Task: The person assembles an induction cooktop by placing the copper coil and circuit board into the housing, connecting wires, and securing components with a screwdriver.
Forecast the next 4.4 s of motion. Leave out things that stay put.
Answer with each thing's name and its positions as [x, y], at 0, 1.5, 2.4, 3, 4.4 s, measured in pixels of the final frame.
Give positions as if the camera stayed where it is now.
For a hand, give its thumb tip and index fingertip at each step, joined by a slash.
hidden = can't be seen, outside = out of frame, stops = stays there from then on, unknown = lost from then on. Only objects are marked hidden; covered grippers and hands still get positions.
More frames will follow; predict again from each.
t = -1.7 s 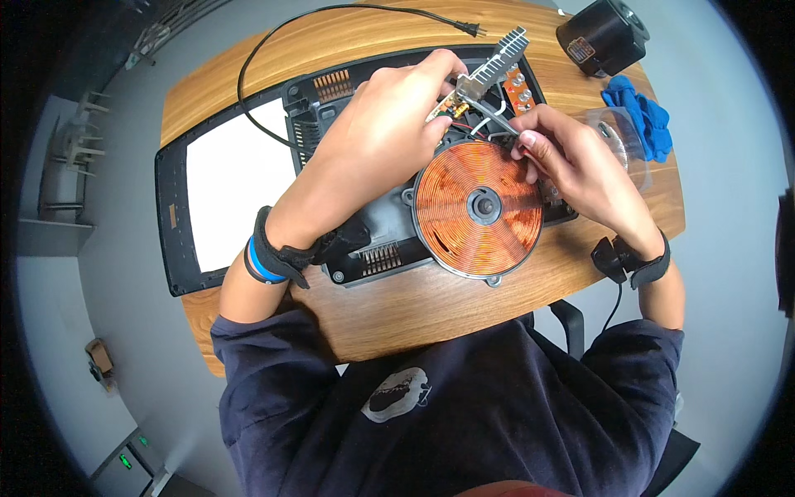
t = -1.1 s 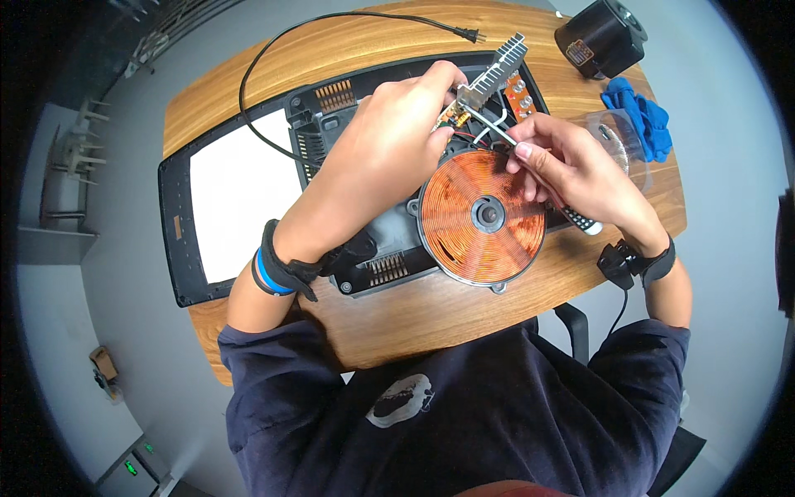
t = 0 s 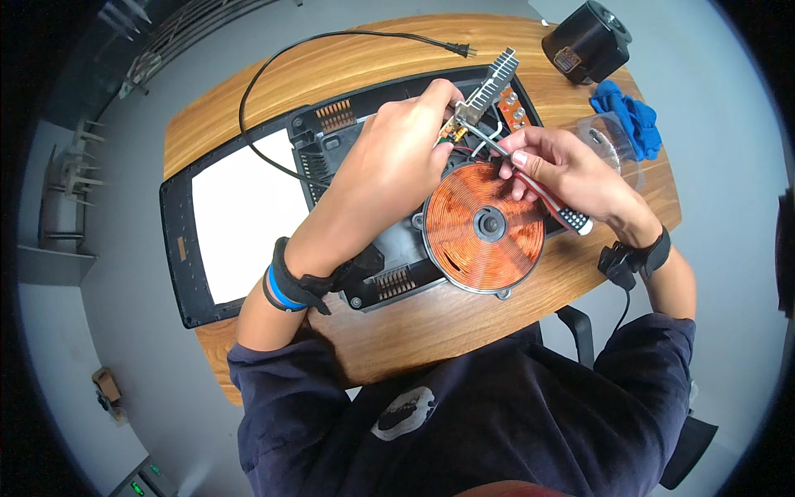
red and white screwdriver: [528, 179] [534, 185] [549, 134] [567, 132] [567, 132]
round copper coil: [486, 226] [486, 226] [486, 226] [483, 229] [554, 172]
circuit board with heat sink: [467, 113] [460, 120] [463, 127] [449, 133] [456, 108]
left hand: [446, 139]/[454, 104] [444, 147]/[455, 107] [420, 191]/[443, 129] [413, 256]/[435, 229] [450, 139]/[448, 111]
right hand: [507, 158]/[497, 158] [510, 167]/[490, 168] [525, 102]/[527, 63] [552, 255]/[515, 213] [618, 167]/[621, 139]

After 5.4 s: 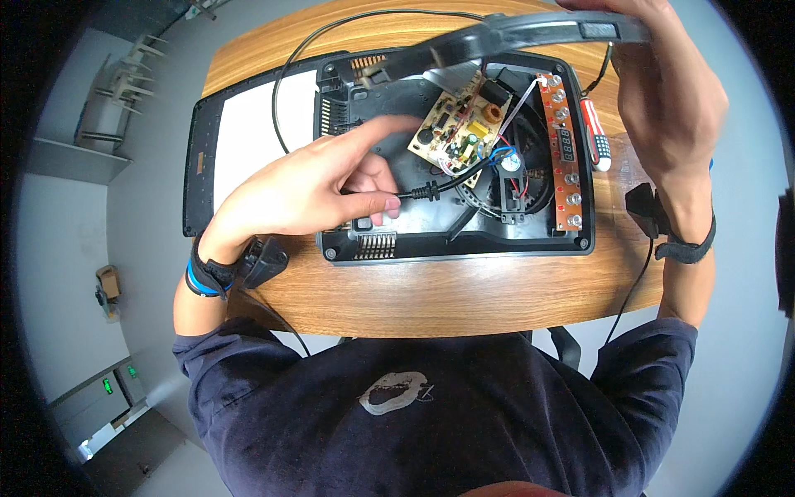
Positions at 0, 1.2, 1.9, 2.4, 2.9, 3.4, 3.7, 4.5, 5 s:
round copper coil: [509, 40] [516, 54] [487, 89] [515, 79] [478, 146] [452, 131] [457, 174] [452, 176] [470, 171]
circuit board with heat sink: [460, 122] [460, 122] [460, 122] [460, 122] [460, 122] [460, 122] [460, 122] [493, 104] [500, 90]
black power cord: [311, 37] [303, 161] [255, 226] [256, 199] [248, 166] [433, 38] [567, 104] outside [646, 136]
left hand: [392, 205]/[421, 137] [258, 161]/[284, 117] [399, 307]/[439, 286] [352, 302]/[397, 277] [398, 300]/[444, 260] [407, 237]/[466, 193] [473, 53]/[528, 42] [462, 108]/[496, 77] [393, 24]/outside
right hand: [577, 20]/outside [601, 80]/[593, 51] [571, 102]/[550, 74] [599, 101]/[582, 72] [530, 124]/[499, 105] [521, 188]/[489, 163] [569, 197]/[504, 129] [650, 65]/[612, 32] [677, 81]/[659, 71]

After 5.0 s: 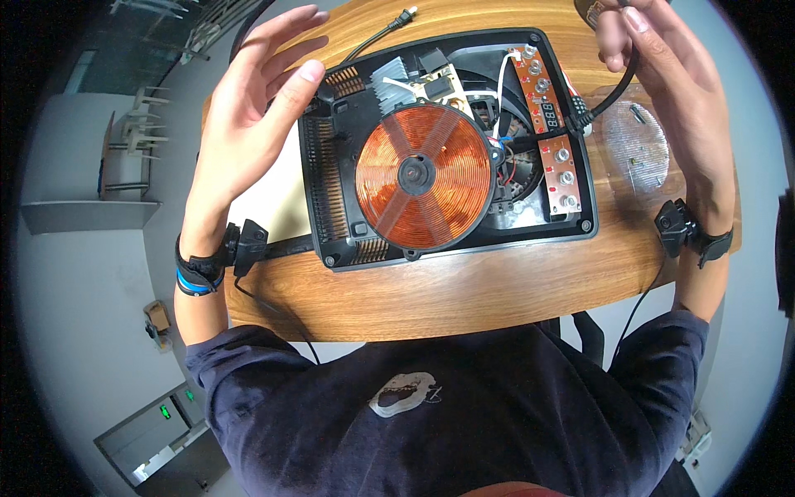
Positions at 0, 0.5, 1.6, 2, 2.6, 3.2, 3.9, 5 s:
round copper coil: [421, 176] [417, 176] [391, 168] [379, 183] [415, 176] [427, 172] [445, 184] [490, 108]
circuit board with heat sink: [432, 87] [446, 94] [455, 120] [438, 126] [418, 77] [379, 79] [390, 143] [392, 134]
black power cord: [621, 87] [621, 80] [611, 69] [566, 19] outside [234, 187] [236, 277] [231, 247]
black plastic cooktop housing: [497, 180] [497, 180] [497, 180] [497, 180] [470, 176] [423, 218] [442, 214] [441, 171]
left hand: [302, 65]/[308, 13] [420, 93]/[457, 66] [404, 83]/[454, 83] [401, 96]/[401, 78] [390, 74]/[366, 73] [360, 77]/[351, 78] [375, 156]/[372, 166] [371, 131]/[373, 142]
right hand: [621, 8]/[599, 3] outside outside unknown

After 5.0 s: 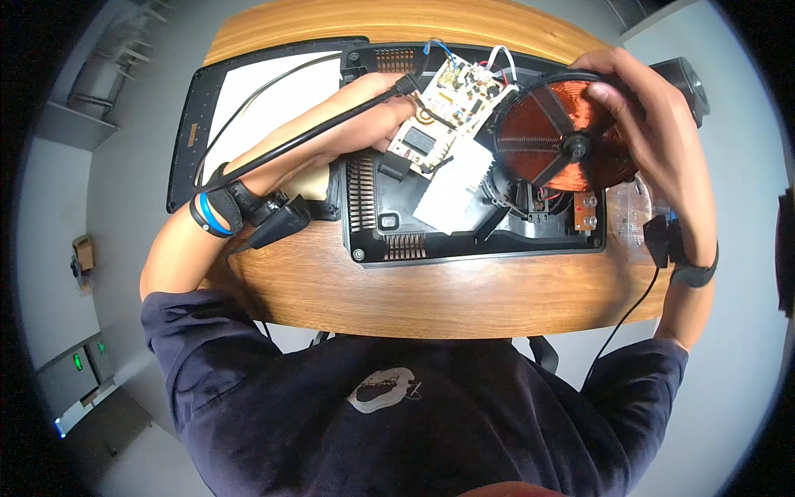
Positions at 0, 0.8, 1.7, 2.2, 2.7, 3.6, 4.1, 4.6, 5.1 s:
round copper coil: [568, 139] [551, 161] [542, 158] [551, 114] [542, 123] [534, 129] [512, 134] [515, 133] [521, 144]
circuit board with heat sink: [447, 122] [447, 134] [449, 128] [450, 123] [441, 127] [444, 136] [425, 139] stops
black power cord: [211, 186] [216, 208] [236, 198] [235, 204] [238, 208] [233, 209] [232, 152] [185, 77] [253, 61]
black plastic cooktop housing: [478, 174] [469, 160] stops
left hand: [417, 111]/[413, 122] [407, 154]/[413, 120] [409, 177]/[433, 142] [419, 189]/[432, 153] [423, 194]/[418, 158] [424, 184]/[424, 158] [389, 130]/[393, 124] [375, 24]/[374, 27] [434, 92]/[442, 70]
right hand: [595, 83]/[584, 66] [582, 234]/[588, 225] [575, 220]/[547, 188] [603, 99]/[575, 58] [536, 64]/[517, 43] [568, 207]/[505, 112] [548, 202]/[475, 96] [549, 187]/[469, 92] [545, 212]/[489, 92]

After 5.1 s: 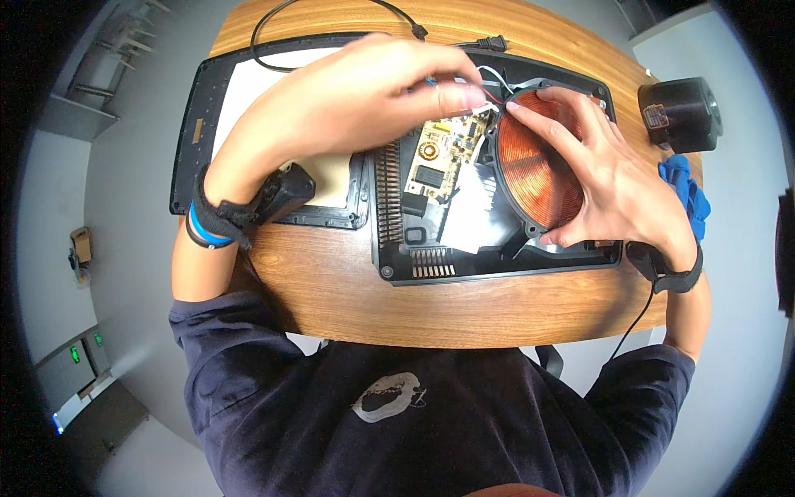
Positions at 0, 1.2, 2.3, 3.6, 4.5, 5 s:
round copper coil: [542, 162] [499, 167] [495, 163] [486, 172] [477, 166] [479, 163]
left hand: [462, 105]/[469, 79] [439, 145]/[469, 85] [417, 184]/[450, 118] [416, 231]/[435, 170] [411, 221]/[426, 161] [408, 211]/[427, 160]
right hand: [560, 232]/[517, 108] [544, 237]/[466, 152] [554, 214]/[530, 107] [560, 218]/[517, 121] [550, 188]/[514, 126] [548, 198]/[516, 121]

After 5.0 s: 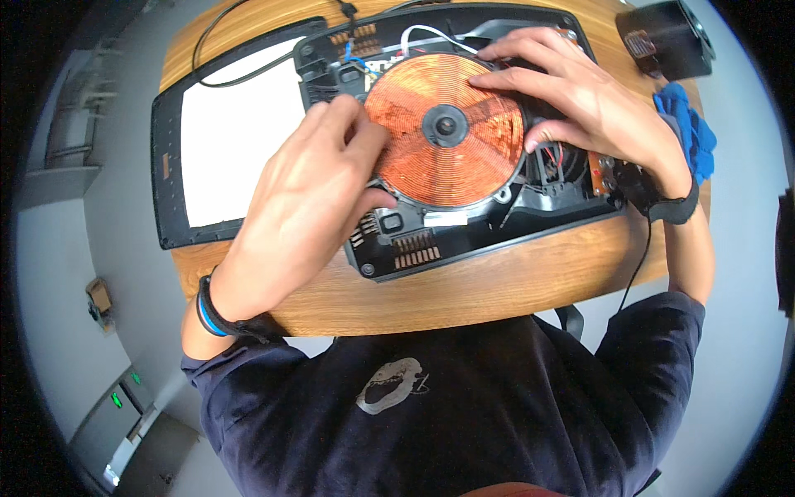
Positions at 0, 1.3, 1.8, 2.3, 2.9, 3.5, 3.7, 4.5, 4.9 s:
round copper coil: [443, 128] [436, 124] [436, 125] [437, 123] [437, 124] [437, 122] [438, 122] [453, 113] [451, 113]
black plastic cooktop housing: [460, 159] [460, 159] [460, 159] [460, 159] [460, 159] [460, 159] [460, 159] [463, 132] [468, 133]
left hand: [378, 195]/[382, 139] [375, 197]/[407, 121] [377, 195]/[414, 123] [374, 200]/[404, 123] [389, 215]/[408, 141] [409, 258]/[420, 158] [408, 279]/[416, 163] [354, 224]/[393, 142] [374, 266]/[413, 170]
right hand: [532, 153]/[479, 74] [514, 118]/[486, 63] [511, 133]/[482, 89] [499, 240]/[496, 226] [473, 245]/[467, 226] [474, 242]/[473, 233] [478, 242]/[473, 231] [483, 233]/[462, 220] [498, 242]/[478, 227]

